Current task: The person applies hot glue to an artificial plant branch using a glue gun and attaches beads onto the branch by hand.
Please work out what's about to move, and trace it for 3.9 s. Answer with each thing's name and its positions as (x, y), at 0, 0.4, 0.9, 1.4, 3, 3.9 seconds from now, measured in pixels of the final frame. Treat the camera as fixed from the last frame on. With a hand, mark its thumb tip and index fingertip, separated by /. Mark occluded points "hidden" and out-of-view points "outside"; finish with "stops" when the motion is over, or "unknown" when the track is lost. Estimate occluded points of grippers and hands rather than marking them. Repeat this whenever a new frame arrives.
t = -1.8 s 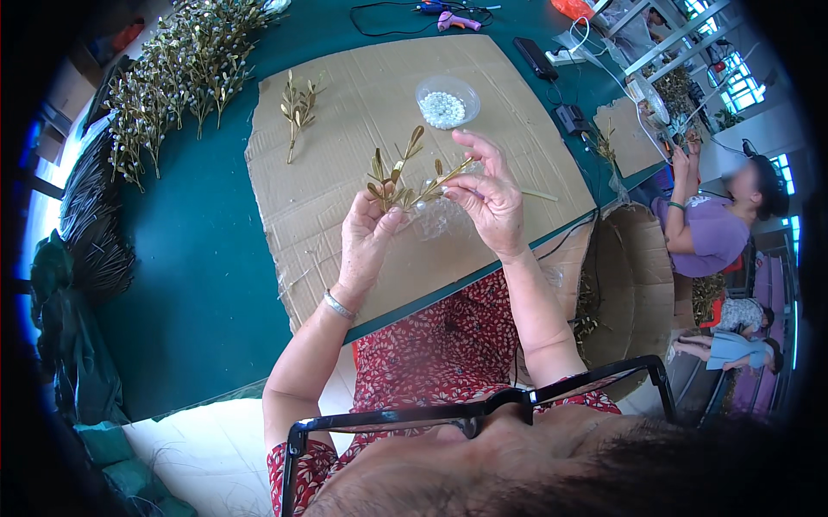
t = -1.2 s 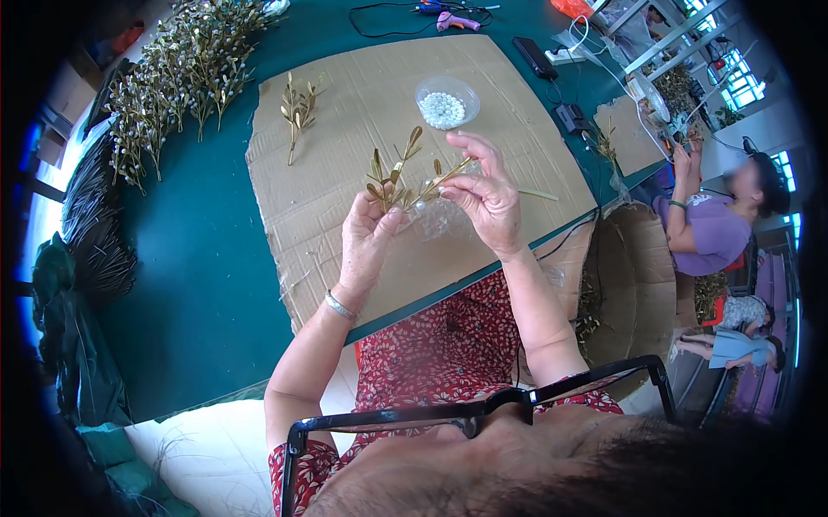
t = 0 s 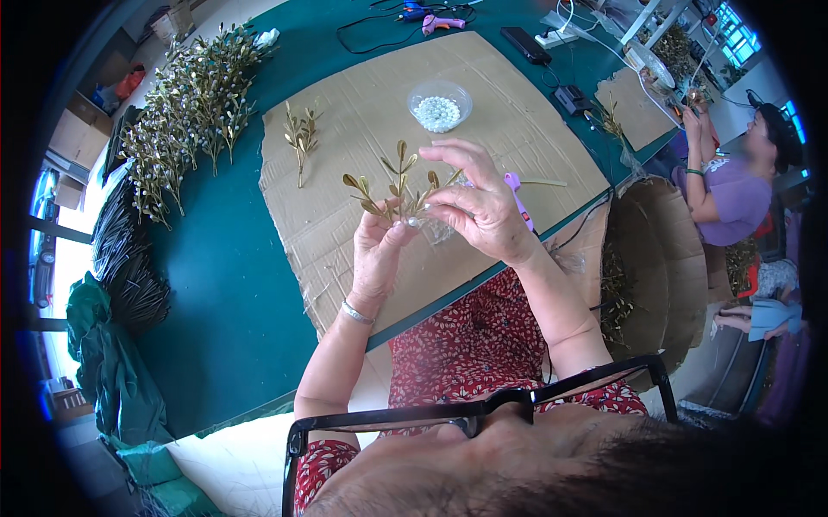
gold artificial leaf branch: (400, 195) (404, 192) (383, 171) (367, 168) (396, 178) (397, 175)
pink glue gun with orange trigger: (512, 185) (512, 185) (496, 188) (534, 177) (476, 224) (471, 222)
left hand: (402, 224)/(395, 199) (404, 220)/(398, 197) (386, 208)/(371, 192) (369, 203)/(367, 188) (398, 210)/(381, 189) (399, 210)/(381, 189)
right hand: (430, 211)/(437, 204) (436, 209)/(438, 194) (510, 209)/(519, 194) (525, 210)/(523, 196) (477, 245)/(474, 235) (475, 244)/(474, 235)

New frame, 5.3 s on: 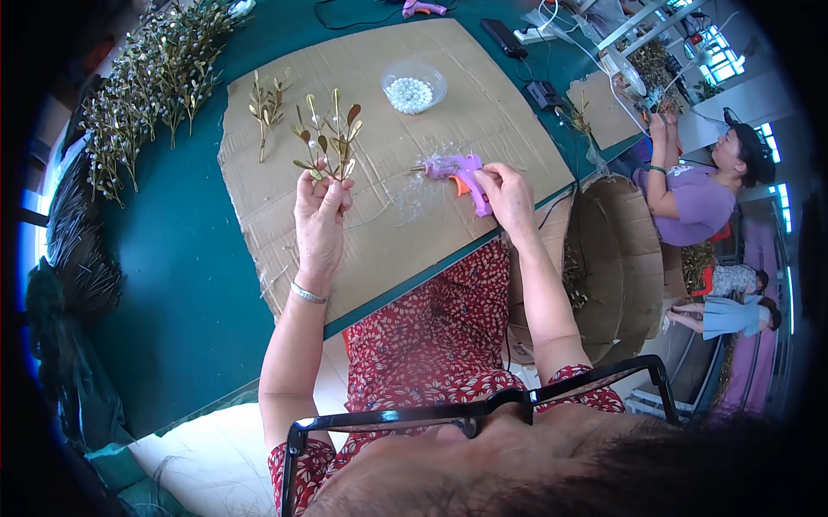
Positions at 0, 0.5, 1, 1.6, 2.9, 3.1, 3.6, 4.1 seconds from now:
gold artificial leaf branch: (330, 145) (324, 144) (337, 140) (361, 152) (387, 155) (387, 153) (382, 152) (378, 156)
white pearl bead: hidden hidden hidden (433, 166) (407, 196) (408, 197) (401, 197) (388, 198)
left hand: (336, 182)/(328, 164) (333, 185)/(323, 162) (343, 182)/(333, 159) (359, 192)/(348, 166) (381, 198)/(364, 167) (383, 200)/(364, 167) (382, 199)/(363, 167) (374, 197)/(356, 169)
right hand: (477, 171)/(485, 167) (401, 94)/(400, 90) (406, 92)/(405, 87) (441, 164)/(428, 160) (406, 203)/(408, 188) (407, 202)/(409, 187) (400, 206)/(404, 188) (391, 201)/(396, 191)

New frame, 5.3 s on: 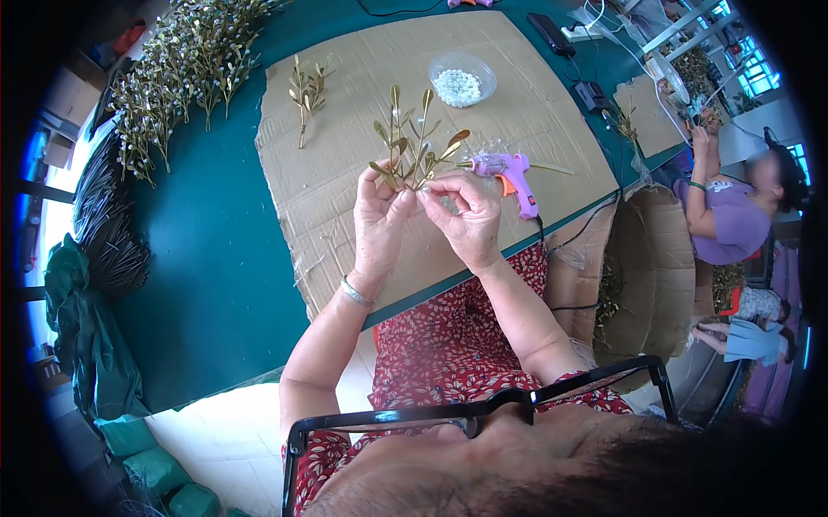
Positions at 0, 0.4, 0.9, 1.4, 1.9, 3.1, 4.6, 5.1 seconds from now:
gold artificial leaf branch: (413, 147) (415, 147) (392, 138) (384, 135) (407, 140) (426, 147) (424, 145) (384, 133)
pink glue gun with orange trigger: (507, 169) (507, 169) (504, 168) (561, 169) (536, 203) (516, 201) (515, 198) (512, 171)
white pearl bead: (420, 191) (421, 191) (390, 174) (399, 170) (412, 180) hidden hidden (397, 169)
left hand: (408, 190)/(389, 159) (410, 190)/(391, 159) (391, 180)/(397, 160) (382, 177)/(381, 153) (398, 181)/(391, 148) (409, 186)/(399, 148) (407, 185)/(397, 148) (383, 175)/(375, 145)
right hand: (424, 195)/(431, 185) (423, 194)/(431, 184) (514, 191)/(527, 175) (559, 199)/(557, 176) (534, 234)/(515, 217) (515, 217)/(512, 209) (517, 214)/(514, 205) (518, 180)/(525, 171)

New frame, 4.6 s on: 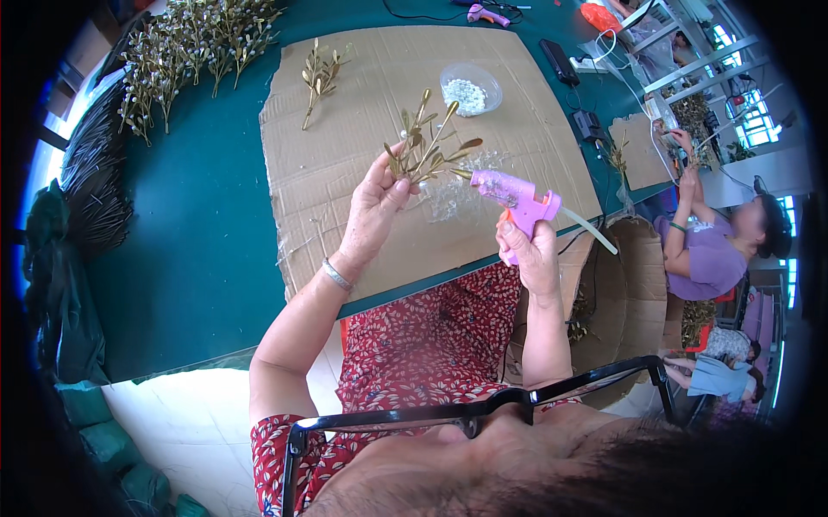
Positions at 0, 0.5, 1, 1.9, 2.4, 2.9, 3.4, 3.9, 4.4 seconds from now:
gold artificial leaf branch: (426, 145) (389, 127) (393, 126) (396, 128) (420, 146) (432, 152) stops
pink glue gun with orange trigger: (516, 199) (511, 179) (520, 169) stops
white pearl bead: hidden (396, 164) (401, 164) (404, 164) (424, 185) hidden hidden hidden hidden
white pearl bead: hidden hidden hidden hidden (473, 167) (460, 179) stops
left hand: (404, 180)/(399, 144) (382, 167)/(378, 138) (386, 167)/(381, 137) (388, 167)/(383, 137) (405, 182)/(399, 147) (413, 187)/(404, 148) stops
right hand: (507, 222)/(504, 214) (508, 193)/(515, 186) (461, 89)/(463, 82) (460, 92)/(461, 88) (475, 169)/(474, 159) (463, 187)/(463, 175) (461, 187)/(460, 173) (462, 185)/(462, 171) (459, 180)/(460, 169)

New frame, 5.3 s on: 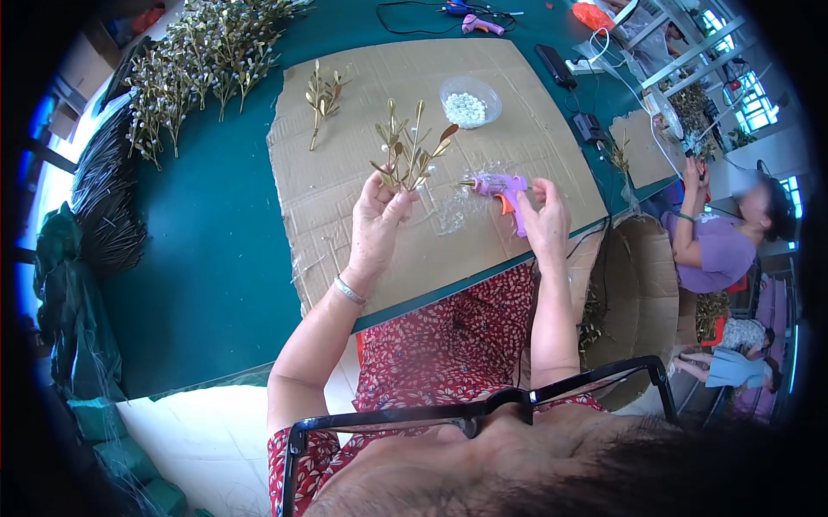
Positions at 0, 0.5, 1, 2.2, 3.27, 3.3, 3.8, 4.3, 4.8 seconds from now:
gold artificial leaf branch: (406, 155) (399, 153) (419, 158) (422, 162) (423, 162) (423, 162) (413, 157) (390, 148) (394, 146)
pink glue gun with orange trigger: (505, 189) (554, 179) (548, 215) (543, 212) (540, 208) (540, 208) (543, 204) (514, 185) (509, 187)
left hand: (406, 192)/(397, 163) (404, 189)/(390, 165) (414, 201)/(404, 172) (414, 200)/(405, 171) (416, 200)/(407, 171) (415, 200)/(407, 171) (408, 197)/(401, 170) (392, 188)/(389, 165) (394, 186)/(380, 156)
right hand: (521, 193)/(533, 181) (536, 206)/(542, 188) (531, 233)/(525, 227) (528, 229)/(523, 229) (526, 227)/(521, 226) (526, 226)/(521, 227) (533, 220)/(528, 214) (518, 198)/(522, 197) (464, 100)/(466, 94)

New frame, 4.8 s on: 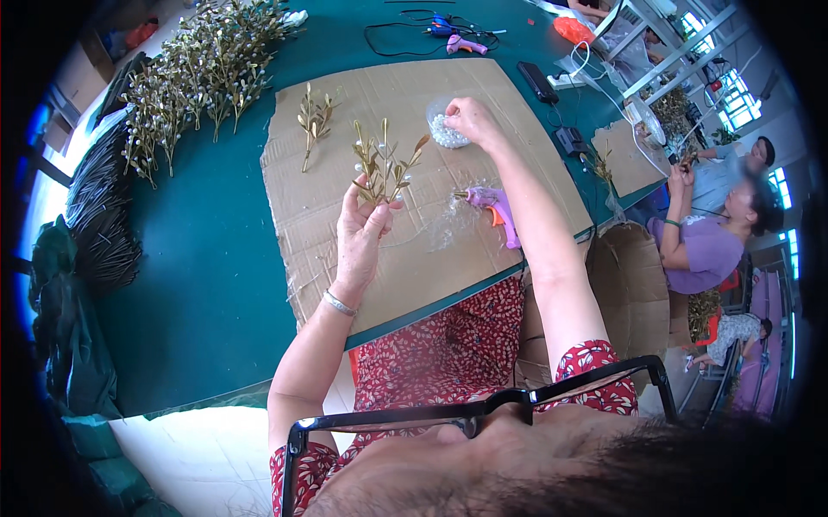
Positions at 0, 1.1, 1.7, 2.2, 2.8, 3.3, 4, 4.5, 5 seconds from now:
gold artificial leaf branch: (382, 167) (413, 184) (413, 184) (412, 182) (420, 185) (416, 181) stops
left hand: (382, 205)/(368, 177) (406, 223)/(389, 188) stops
right hand: (448, 119)/(449, 113) (474, 201)/(470, 195) (469, 201)/(468, 193) (469, 204)/(470, 193) (466, 205)/(466, 194) (478, 198)/(474, 191) (480, 196)/(469, 193) (478, 201)/(472, 194) (469, 198)/(465, 190)

